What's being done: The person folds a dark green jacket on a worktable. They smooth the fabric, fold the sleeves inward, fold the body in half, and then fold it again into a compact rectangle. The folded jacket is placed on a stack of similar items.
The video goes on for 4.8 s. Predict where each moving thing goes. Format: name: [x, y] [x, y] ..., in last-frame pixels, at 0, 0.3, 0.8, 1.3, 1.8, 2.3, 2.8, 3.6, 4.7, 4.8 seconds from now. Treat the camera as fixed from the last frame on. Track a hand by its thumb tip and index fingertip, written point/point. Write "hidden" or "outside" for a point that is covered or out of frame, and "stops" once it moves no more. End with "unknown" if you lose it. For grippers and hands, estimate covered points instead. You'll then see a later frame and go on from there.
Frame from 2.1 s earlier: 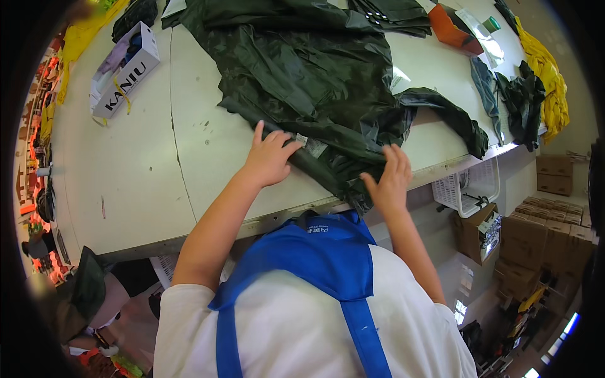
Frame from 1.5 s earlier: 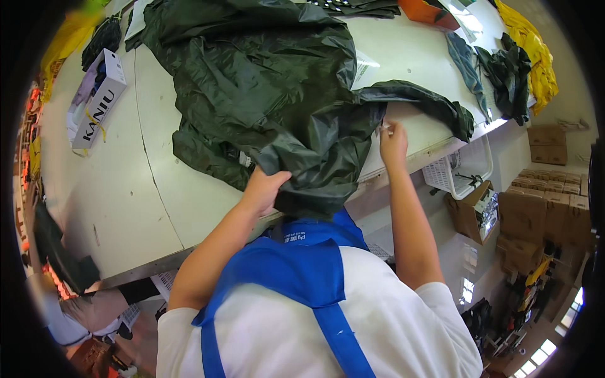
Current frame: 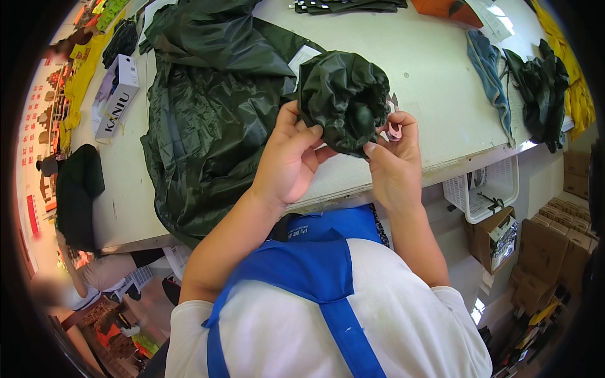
dark green jacket: [232, 113] [225, 122] [225, 128] [214, 132] [206, 135] [207, 132] [209, 131] [207, 135] [211, 133] [212, 132]
pink thread snips: [392, 121] [394, 106] [399, 105] [403, 104] [377, 119] [342, 141] [402, 154] [406, 181] [379, 131] [390, 119]
left hand: [316, 124]/[314, 102] [319, 137]/[300, 114] [302, 144]/[298, 132] [275, 131]/[289, 126] [280, 120]/[293, 119] [285, 116]/[304, 114] [279, 116]/[307, 108] [289, 136]/[280, 121] [317, 180]/[312, 164] [311, 170]/[331, 157]
right hand: [369, 141]/[391, 115] [365, 122]/[386, 109] [367, 107]/[378, 95] [394, 110]/[396, 113] [424, 145]/[422, 109] [349, 153]/[346, 120] [378, 127]/[383, 124] [367, 174]/[367, 148] [371, 158]/[356, 134] [352, 153]/[356, 133]

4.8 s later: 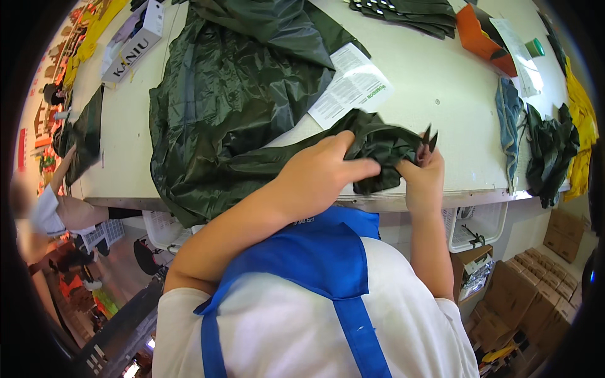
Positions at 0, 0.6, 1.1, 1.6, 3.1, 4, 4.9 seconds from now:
dark green jacket: [246, 104] [234, 111] [230, 88] [275, 98] [255, 92] [239, 90] [251, 92]
pink thread snips: [427, 144] [426, 127] hidden hidden [308, 143] [320, 94] hidden
left hand: [341, 172]/[367, 164] [356, 162]/[375, 141] [247, 147]/[236, 114] [298, 194]/[291, 165] [275, 146]/[271, 119] [264, 134]/[256, 121] [177, 171]/[176, 162]
right hand: [384, 164]/[392, 147] [390, 127]/[406, 137] [452, 96]/[453, 83] [325, 71]/[317, 65] [302, 131]/[292, 122] [317, 101]/[314, 84] [430, 41]/[430, 35]

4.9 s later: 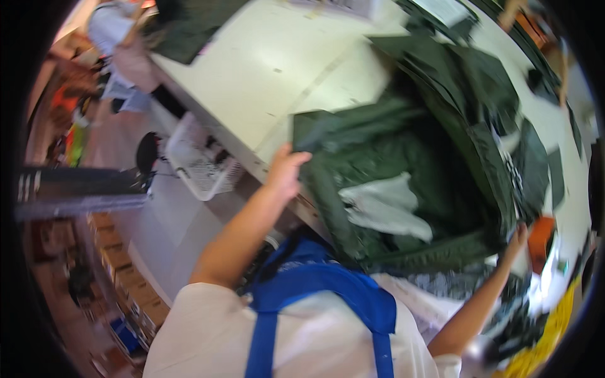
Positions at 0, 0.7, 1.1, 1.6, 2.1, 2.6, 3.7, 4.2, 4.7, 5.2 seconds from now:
dark green jacket: [416, 161] [412, 184] [427, 178] [440, 197] [420, 196] [423, 164] [435, 175] [441, 173] [423, 174] [432, 178]
pink thread snips: hidden hidden hidden [461, 227] [424, 193] [392, 167] [471, 192] [446, 241] [447, 226] [433, 219]
left hand: [313, 154]/[314, 143] [312, 155]/[318, 140] [344, 220]/[356, 198] [378, 200]/[374, 178] [347, 245]/[352, 225] [328, 116]/[302, 100] [384, 169]/[394, 156] [399, 176]/[413, 186] [396, 172]/[413, 182] [399, 180]/[421, 188]
right hand: [516, 228]/[519, 223] [351, 231]/[360, 217] [387, 262]/[391, 231] [442, 234]/[444, 218] [447, 270]/[447, 268] [400, 173]/[401, 166] [460, 179]/[464, 188] [420, 210]/[445, 197] [451, 226]/[460, 207] [419, 220]/[448, 212]

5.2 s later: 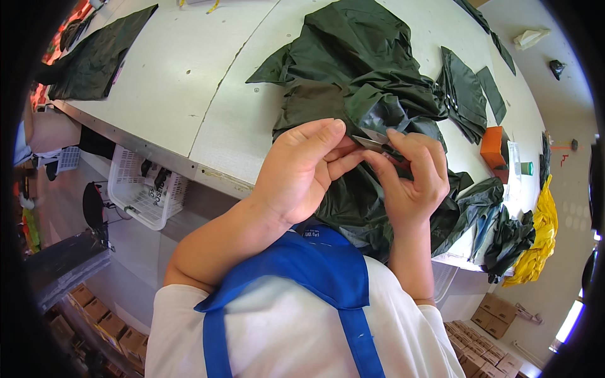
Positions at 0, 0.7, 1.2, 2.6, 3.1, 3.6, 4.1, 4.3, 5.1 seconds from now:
dark green jacket: [364, 109] [364, 112] [366, 118] [350, 129] [339, 126] [389, 139] [380, 137] [380, 134] [370, 142]
pink thread snips: [380, 147] [387, 148] [462, 154] [292, 220] [354, 143] [338, 124] [323, 107] [322, 106] [377, 130]
left hand: [333, 121]/[357, 123] [337, 125]/[358, 134] [326, 121]/[348, 111] [198, 134]/[199, 115] [137, 136]/[131, 118] [245, 142]/[240, 138] [280, 125]/[278, 125] [302, 117]/[303, 125] [314, 129]/[309, 109]
right hand: [368, 154]/[392, 136] [368, 155]/[391, 139] [450, 151]/[425, 133] [282, 196]/[282, 172] [344, 148]/[356, 127] [538, 119]/[536, 114] [317, 114]/[327, 119] [318, 116]/[324, 120] [376, 132]/[387, 121]

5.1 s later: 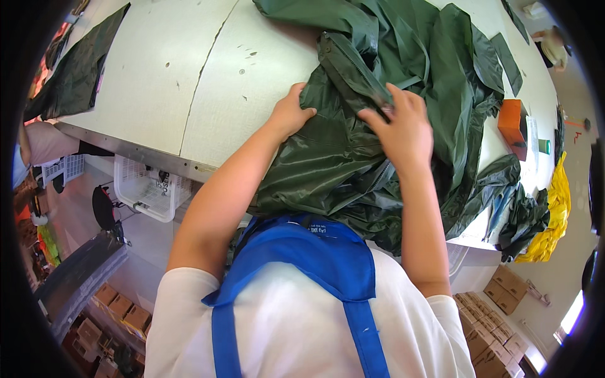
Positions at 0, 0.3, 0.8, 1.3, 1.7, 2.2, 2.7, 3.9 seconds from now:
dark green jacket: [378, 123] [376, 130] [370, 126] [370, 126] [386, 121] [390, 116] [389, 128] [388, 139]
pink thread snips: [386, 110] [375, 121] [360, 139] [451, 195] [428, 208] [393, 226] [424, 182] hidden
left hand: [313, 109]/[306, 86] [287, 116]/[289, 90] [290, 162]/[295, 115] [278, 154]/[282, 151] [257, 147]/[270, 130] [346, 209]/[370, 169] [338, 179]/[354, 173] [341, 176]/[340, 174]
right hand: [385, 112]/[397, 99] [425, 121]/[429, 117] [359, 142]/[358, 127] [423, 183]/[426, 189] [383, 214]/[384, 220] [373, 216]/[371, 222] [422, 187]/[417, 154] [412, 176]/[417, 145]

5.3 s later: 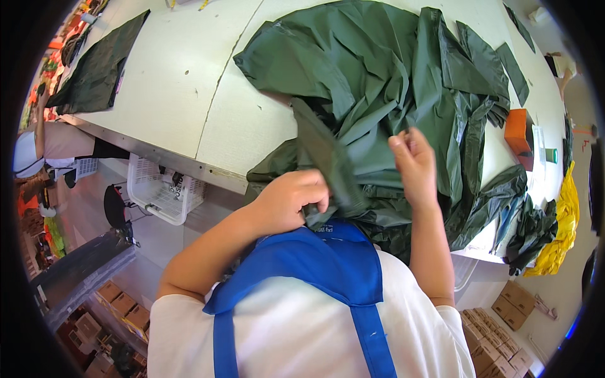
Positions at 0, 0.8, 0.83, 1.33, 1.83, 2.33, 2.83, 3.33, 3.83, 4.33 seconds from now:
dark green jacket: [373, 123] [357, 123] [361, 122] [366, 116] [348, 130] [322, 117] [302, 120] [312, 119] [288, 126] [286, 129]
pink thread snips: hidden [457, 114] [465, 118] [451, 131] [423, 157] [401, 134] [382, 139] [295, 165] [325, 180] [331, 182]
left hand: [306, 213]/[315, 206] [211, 102]/[198, 81] [213, 105]/[199, 88] [322, 131]/[316, 91] [363, 171]/[372, 142] [366, 161]/[365, 153] [370, 174]/[358, 166] [232, 117]/[228, 107] [209, 117]/[210, 110] [219, 122]/[217, 121]
right hand: [388, 142]/[397, 151] [451, 116]/[453, 115] [462, 115]/[468, 113] [472, 149]/[476, 153] [419, 159]/[401, 137] [384, 156]/[386, 145] [371, 163]/[369, 150] [292, 184]/[295, 170] [318, 206]/[324, 200] [323, 206]/[329, 201]

